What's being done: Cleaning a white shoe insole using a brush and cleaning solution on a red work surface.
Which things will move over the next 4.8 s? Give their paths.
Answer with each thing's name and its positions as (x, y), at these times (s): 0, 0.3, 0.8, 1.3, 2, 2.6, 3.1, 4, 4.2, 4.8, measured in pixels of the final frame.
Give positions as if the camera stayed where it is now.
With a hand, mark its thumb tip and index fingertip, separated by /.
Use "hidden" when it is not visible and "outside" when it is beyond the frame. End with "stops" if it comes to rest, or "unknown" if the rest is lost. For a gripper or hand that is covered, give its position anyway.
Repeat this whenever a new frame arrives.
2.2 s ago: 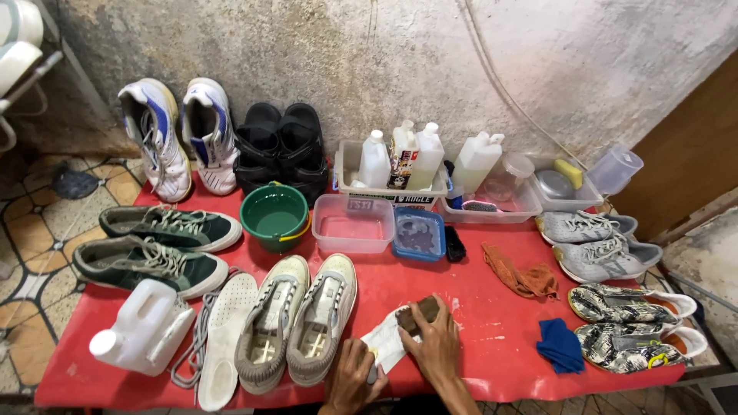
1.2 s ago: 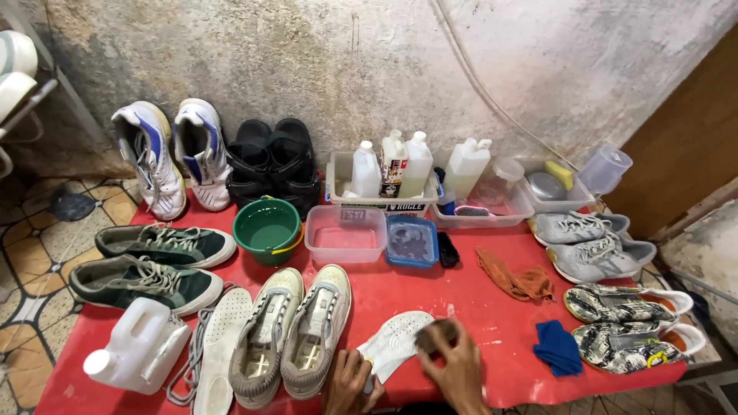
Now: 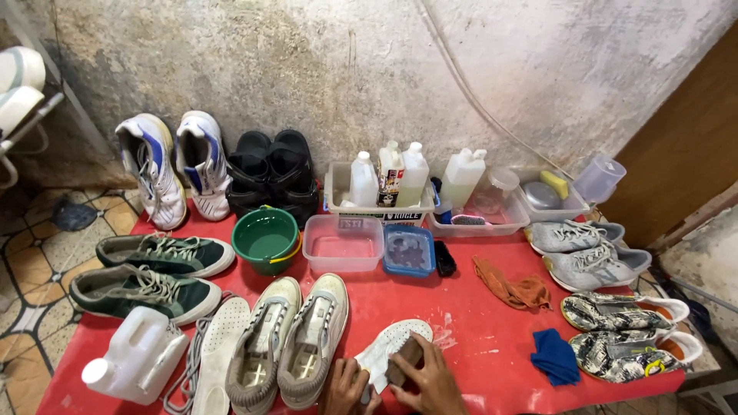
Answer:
wooden scrub brush: (405, 360) (404, 349) (382, 345) (379, 347) (418, 326) (394, 346) (410, 351) (434, 341) (409, 358) (435, 340)
right hand: (398, 379)/(403, 342) (389, 366)/(395, 337) (374, 360)/(377, 337) (371, 357)/(373, 338) (397, 340)/(408, 318) (390, 357)/(394, 338) (406, 361)/(407, 350) (414, 367)/(417, 336) (400, 381)/(404, 349) (411, 364)/(423, 333)

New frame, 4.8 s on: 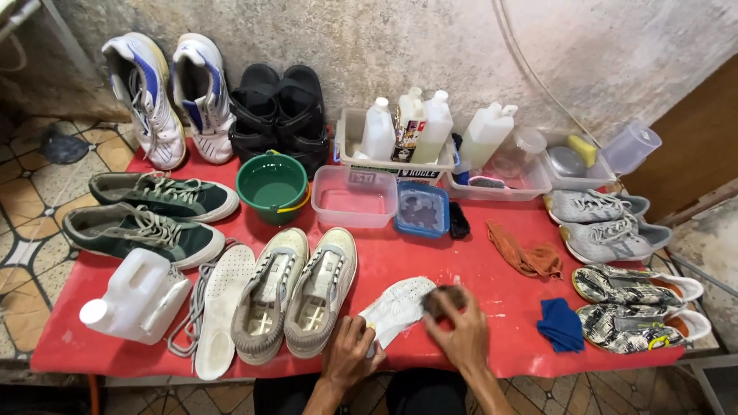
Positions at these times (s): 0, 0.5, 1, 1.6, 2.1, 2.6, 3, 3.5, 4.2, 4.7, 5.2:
wooden scrub brush: (444, 302) (448, 301) (432, 297) (420, 290) (407, 289) (416, 287) (383, 308) (411, 307) (443, 302) (445, 312) (435, 305)
right hand: (417, 324)/(432, 295) (422, 323)/(429, 298) (407, 318)/(417, 291) (397, 308)/(405, 285) (385, 305)/(393, 284) (390, 305)/(398, 285) (374, 324)/(377, 301) (397, 321)/(409, 293) (415, 322)/(424, 297) (416, 333)/(427, 301) (412, 324)/(422, 294)

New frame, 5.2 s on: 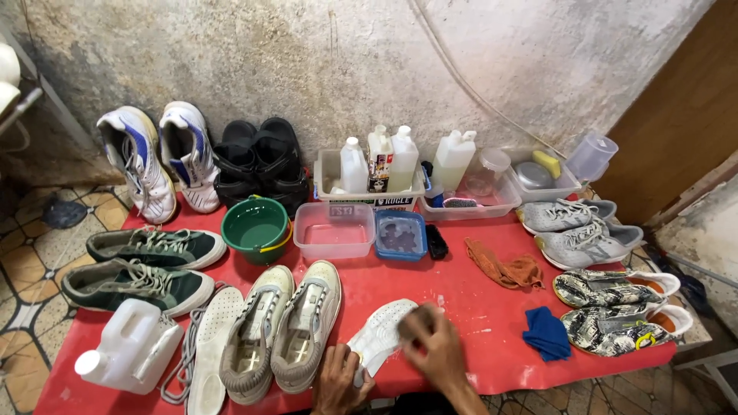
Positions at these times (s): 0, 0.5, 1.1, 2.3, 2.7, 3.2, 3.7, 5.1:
wooden scrub brush: (417, 325) (386, 327) (487, 339) stops
blue cloth: (545, 334) (545, 334) (545, 334) (394, 319) (396, 313) (365, 336) (364, 337) (408, 304)
right hand: (399, 347)/(405, 316) (375, 345)/(380, 317) (474, 345)/(502, 319) (386, 332)/(393, 308) (396, 327)/(380, 316) (369, 340)/(357, 331) (366, 352)/(350, 344) (417, 325)/(403, 315)

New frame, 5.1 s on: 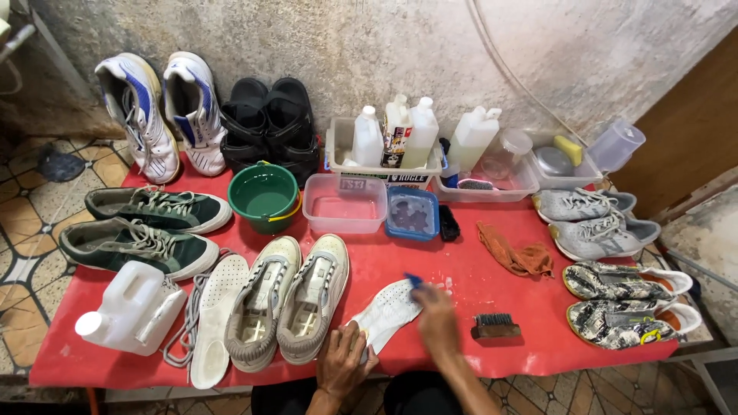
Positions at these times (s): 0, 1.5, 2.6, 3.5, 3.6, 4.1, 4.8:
white insole with yellow heel pad: (384, 315) (386, 317) (409, 347) (383, 329) (384, 331) (385, 320) (386, 319)
wooden scrub brush: (496, 327) (496, 327) (496, 327) (493, 326) (491, 325) (449, 274) (414, 208)
blue cloth: (415, 285) (448, 308) (552, 327) stops
left hand: (368, 345)/(363, 332) (370, 347)/(363, 332) (395, 375)/(386, 338) (416, 345)/(388, 304) (409, 350)/(391, 309) (391, 342)/(385, 319) (390, 343)/(384, 315)
right hand: (423, 305)/(411, 295) (452, 312)/(447, 302) (436, 354)/(428, 341) (472, 332)/(503, 319) (470, 331)/(502, 317) (434, 292)/(458, 264) (400, 216)/(418, 193)

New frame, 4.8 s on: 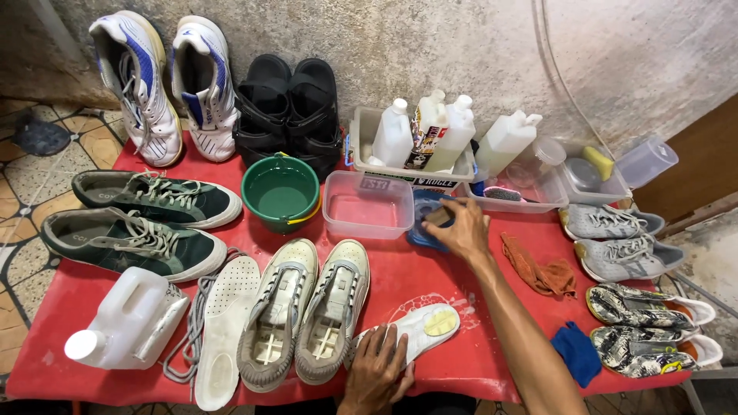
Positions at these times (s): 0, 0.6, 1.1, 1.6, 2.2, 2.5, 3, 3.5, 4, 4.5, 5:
wooden scrub brush: (439, 217) (444, 273) (456, 320) (453, 320) (438, 357) (452, 348) (448, 354) (435, 350) (425, 336) (425, 322) (430, 329)
left hand: (409, 364)/(405, 334) (408, 364)/(402, 334) (402, 360)/(399, 334) (403, 367)/(394, 337) (403, 368)/(395, 338) (400, 367)/(396, 339) (393, 357)/(393, 337) (392, 353)/(394, 338) (390, 353)/(390, 336) (386, 355)/(387, 343) (388, 357)/(386, 348)
right hand: (424, 224)/(443, 199) (434, 277)/(448, 253) (424, 334)/(441, 307) (422, 336)/(441, 307) (421, 368)/(435, 341) (428, 361)/(448, 333) (427, 367)/(443, 335) (417, 360)/(434, 324) (411, 341)/(421, 315) (405, 332)/(418, 306) (408, 342)/(421, 308)

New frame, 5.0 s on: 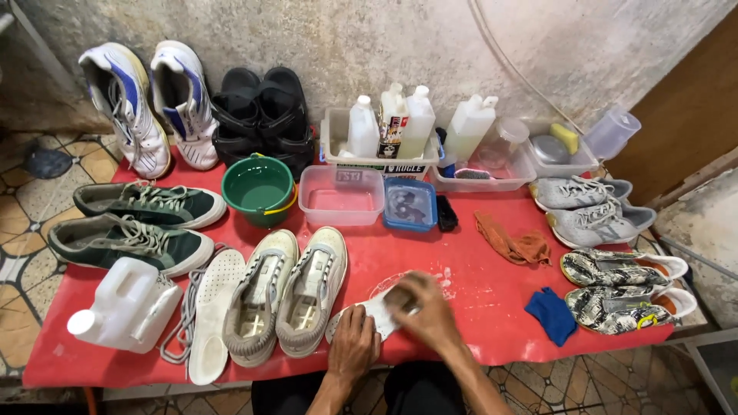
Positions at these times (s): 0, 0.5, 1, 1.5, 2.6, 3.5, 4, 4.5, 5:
wooden scrub brush: (405, 296) (409, 307) (414, 317) (419, 326) (441, 309) (428, 304) (443, 282) (422, 280) (405, 285)
right hand: (388, 313)/(400, 282) (397, 327)/(406, 294) (405, 331)/(417, 301) (401, 340)/(419, 313) (410, 329)/(431, 304) (405, 317)/(421, 292) (416, 293)/(431, 274) (399, 291)/(407, 280) (385, 301)/(393, 278)

